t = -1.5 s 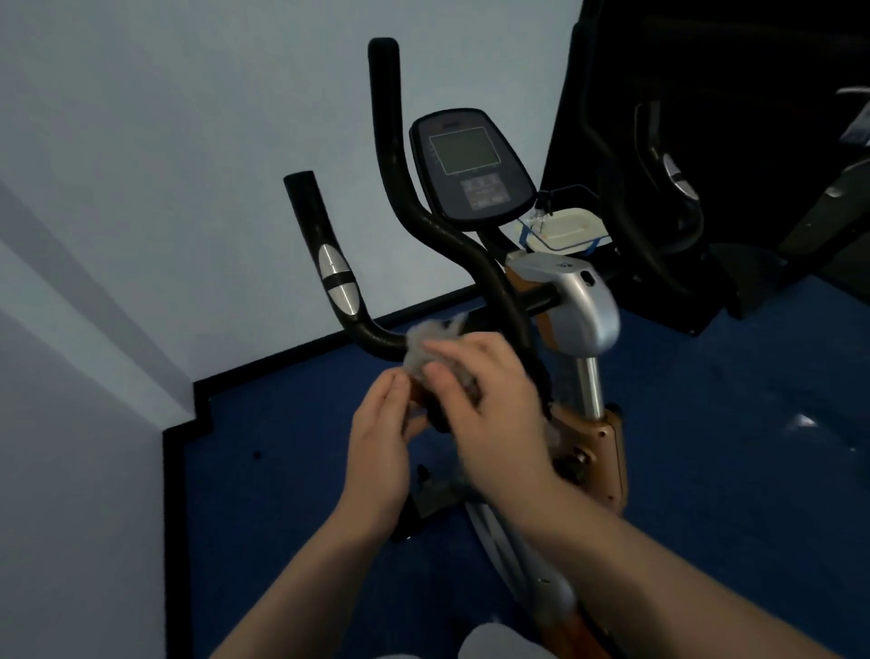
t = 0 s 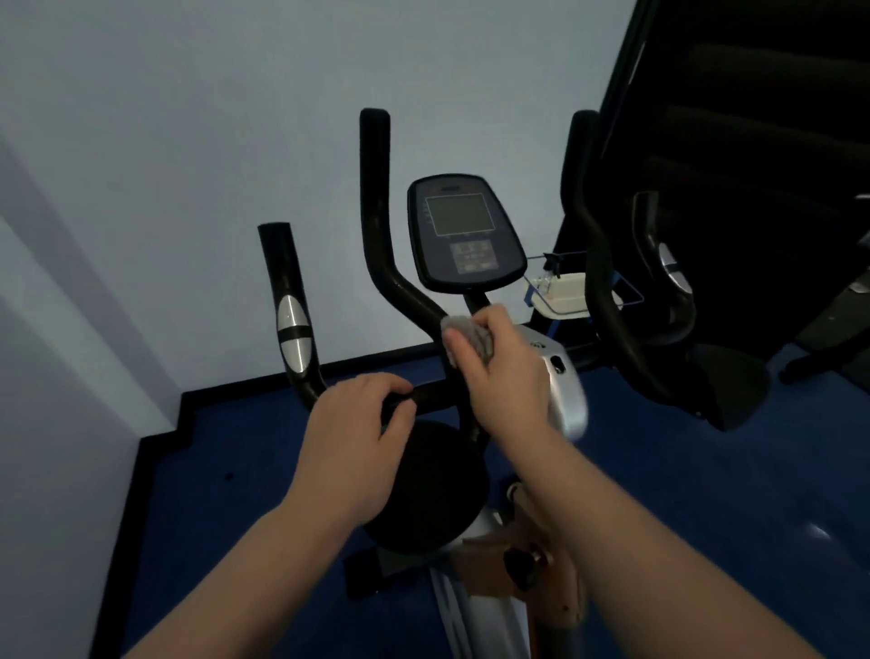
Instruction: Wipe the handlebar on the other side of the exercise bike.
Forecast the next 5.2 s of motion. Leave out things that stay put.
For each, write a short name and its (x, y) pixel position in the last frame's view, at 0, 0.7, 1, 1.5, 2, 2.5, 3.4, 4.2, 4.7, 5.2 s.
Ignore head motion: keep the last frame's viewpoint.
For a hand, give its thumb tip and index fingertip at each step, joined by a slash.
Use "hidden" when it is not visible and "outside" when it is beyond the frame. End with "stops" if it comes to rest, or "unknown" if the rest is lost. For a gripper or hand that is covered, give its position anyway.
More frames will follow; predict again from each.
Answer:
grey cleaning rag: (465, 338) (477, 390) (498, 444) (461, 344) (379, 257) (382, 242) (406, 150) (407, 197) (367, 117) (351, 207)
left hand: (411, 396)/(415, 377) (408, 399)/(414, 378) (409, 401)/(416, 374) (378, 342)/(393, 316) (315, 216)/(327, 219) (317, 213)/(327, 230) (318, 218)/(327, 235) (323, 222)/(328, 238) (317, 218)/(324, 236) (316, 217)/(322, 235)
right hand: (448, 331)/(469, 338) (457, 384)/(475, 397) (469, 444)/(486, 453) (443, 347)/(466, 355) (364, 258)/(386, 260) (366, 244)/(388, 248) (389, 133)/(407, 133) (394, 169)/(390, 167) (355, 118)/(348, 114) (358, 221)/(350, 203)

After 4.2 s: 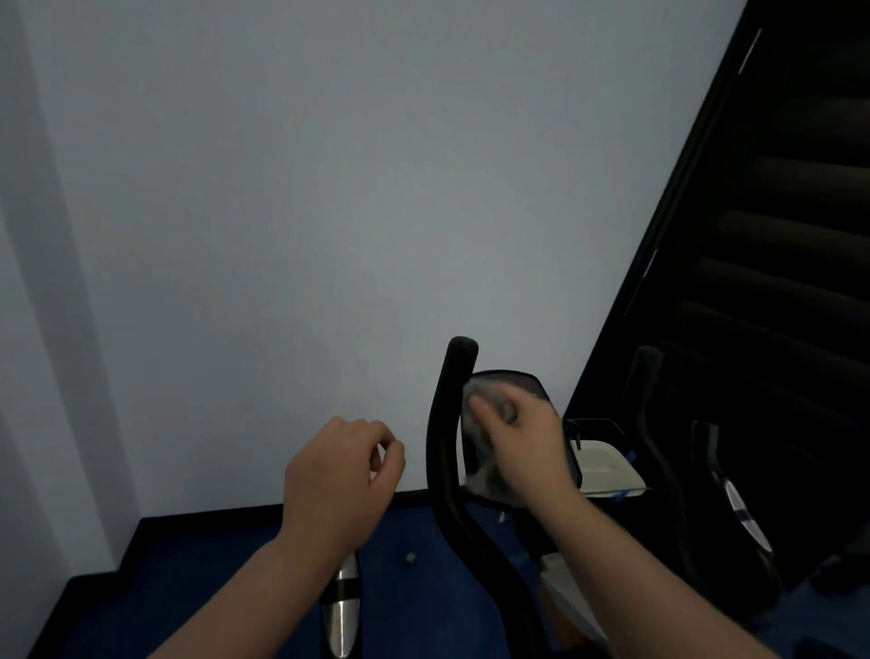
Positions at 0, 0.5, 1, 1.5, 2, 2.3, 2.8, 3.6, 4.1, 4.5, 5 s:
grey cleaning rag: (484, 424) (460, 350) (421, 422) (416, 418) (432, 427) (438, 434) (477, 518) (526, 576) outside (569, 637) (552, 631)
left hand: (394, 443)/(396, 461) (389, 439)/(392, 458) (389, 438)/(389, 456) (387, 434)/(391, 449) (387, 436)/(391, 449) (389, 435)/(392, 445) (394, 438)/(405, 441) outside/(488, 628) outside stops
right hand: (473, 393)/(470, 391) (448, 349)/(441, 344) (426, 438)/(420, 418) (414, 427)/(414, 417) (419, 432)/(408, 412) (423, 442)/(411, 424) (457, 530)/(443, 507) (505, 571)/(499, 542) outside outside/(568, 620) (564, 633)/(552, 607)

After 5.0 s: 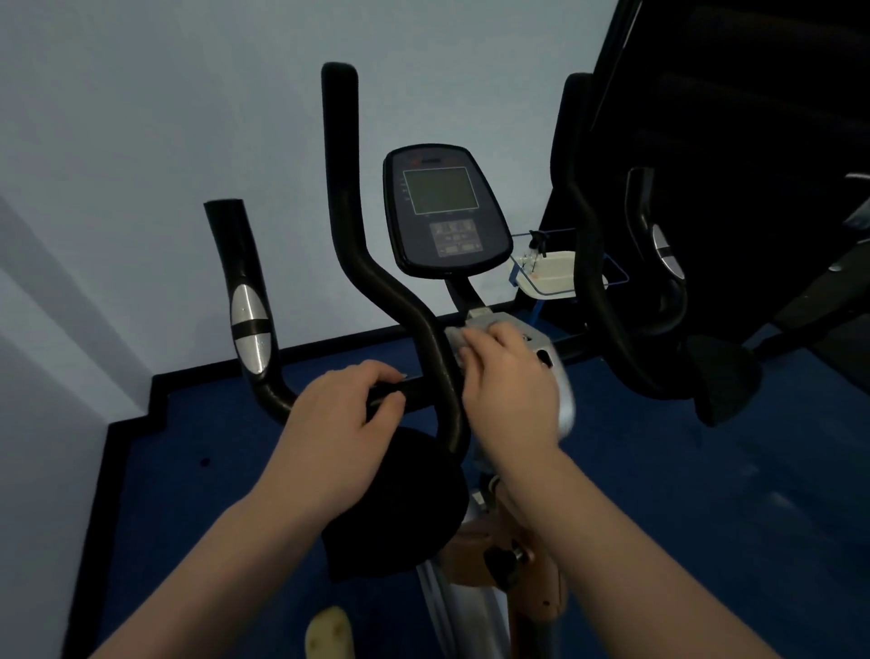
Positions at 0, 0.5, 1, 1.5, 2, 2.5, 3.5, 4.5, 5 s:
grey cleaning rag: (459, 347) (491, 387) (388, 395) (344, 417) (276, 404) (221, 364) (221, 274) (284, 355) (376, 386)
left hand: (400, 386)/(409, 363) (400, 384)/(409, 365) (247, 367)/(269, 345) (249, 379)/(273, 352) (202, 344)/(238, 326) (193, 303)/(218, 291) (170, 218)/(209, 193) (277, 273)/(288, 282) (290, 280)/(260, 296)
right hand: (467, 344)/(462, 331) (498, 382)/(495, 355) (405, 403)/(369, 374) (346, 415)/(314, 378) (269, 396)/(291, 413) (188, 393)/(230, 318) (236, 235)/(250, 270) (306, 330)/(302, 362) (367, 378)/(420, 403)

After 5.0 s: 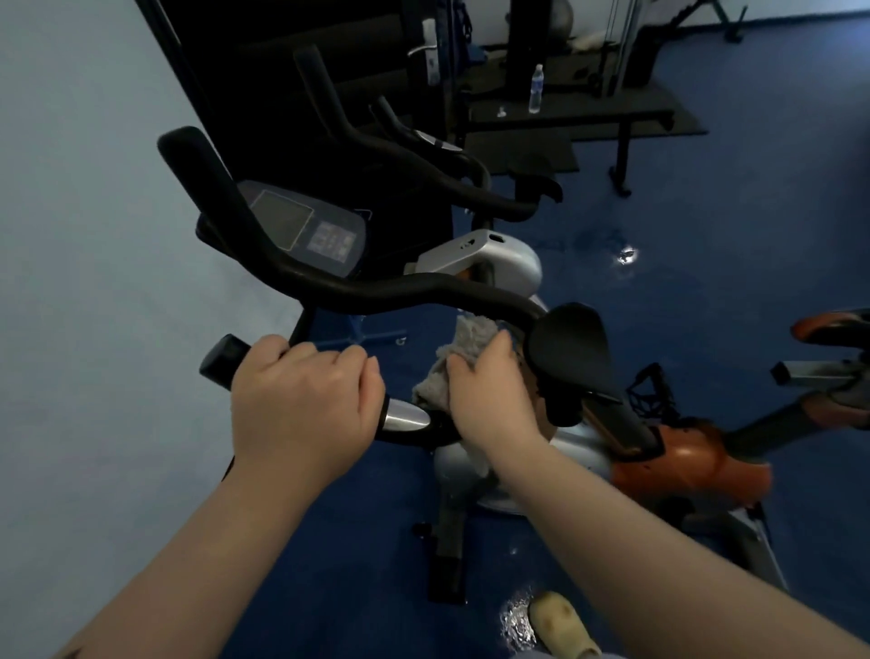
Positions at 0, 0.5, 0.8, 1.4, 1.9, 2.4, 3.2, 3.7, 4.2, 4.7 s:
grey cleaning rag: (459, 356) (462, 352) (449, 382) (393, 416) (324, 411) (290, 378) (273, 370) (440, 397) (458, 347) (465, 360)
left hand: (357, 344)/(335, 395) (357, 343)/(336, 394) (356, 340)/(338, 392) (287, 333)/(303, 320) (203, 356)/(255, 315) (217, 365)/(248, 311) (212, 383)/(213, 327) (366, 371)/(383, 385) (366, 370)/(386, 390) (368, 373)/(389, 391)
right hand: (457, 352)/(490, 331) (457, 351)/(478, 345) (446, 378)/(474, 337) (386, 420)/(407, 425) (325, 407)/(325, 375) (290, 389)/(286, 374) (261, 404)/(264, 383) (437, 392)/(453, 346) (455, 342)/(474, 341) (448, 374)/(465, 346)

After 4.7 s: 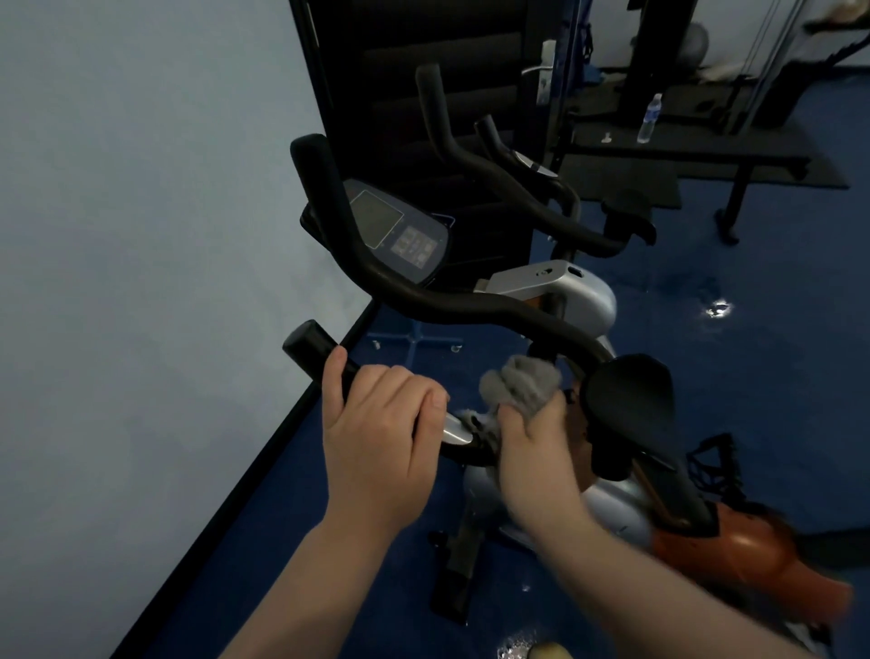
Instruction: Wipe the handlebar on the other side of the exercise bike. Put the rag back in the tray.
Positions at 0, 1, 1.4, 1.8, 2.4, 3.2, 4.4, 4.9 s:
grey cleaning rag: (518, 387) (337, 346) (482, 423) (689, 644) outside outside outside outside
left hand: (425, 380)/(439, 401) (319, 372)/(309, 307) (476, 455)/(461, 371) (695, 627)/(694, 559) outside outside outside outside
right hand: (499, 397)/(522, 373) (339, 396)/(344, 321) (485, 465)/(477, 410) outside/(686, 606) outside outside outside outside

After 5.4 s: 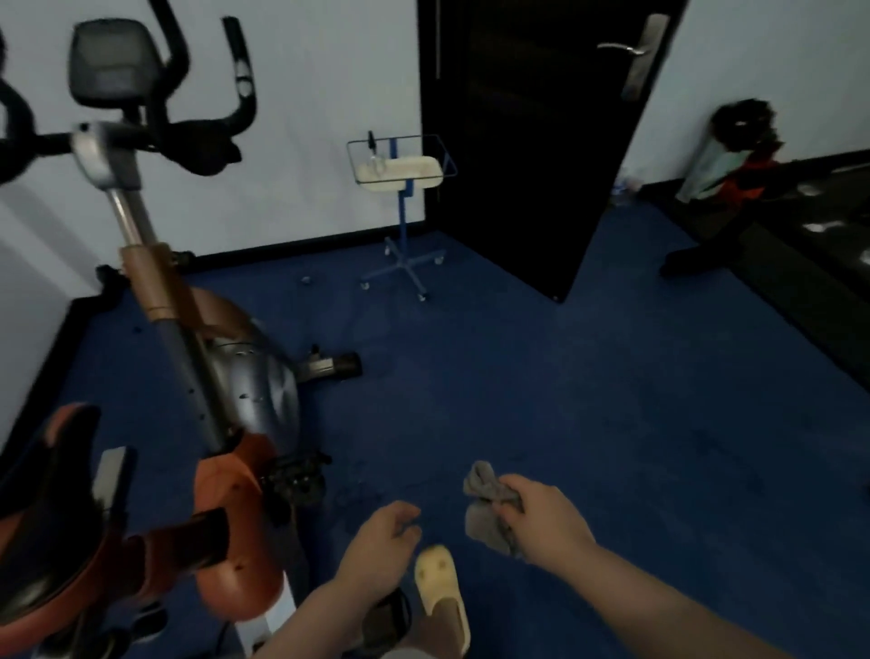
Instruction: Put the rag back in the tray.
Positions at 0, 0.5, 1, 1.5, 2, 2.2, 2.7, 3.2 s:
grey cleaning rag: (489, 507) (459, 360) (460, 249) (439, 184) (419, 154) (417, 149) (412, 155) (409, 162)
left hand: (415, 527)/(420, 512) (395, 363)/(399, 359) (414, 266)/(414, 265) (395, 205)/(397, 203) (380, 160)/(381, 162) (375, 154)/(375, 156) (379, 151)/(379, 153) (376, 157)/(376, 156)
right hand: (498, 499)/(489, 497) (466, 354)/(461, 359) (466, 241)/(460, 247) (443, 179)/(443, 182) (421, 150)/(423, 150) (419, 145)/(419, 145) (414, 150)/(414, 151) (415, 157)/(416, 160)

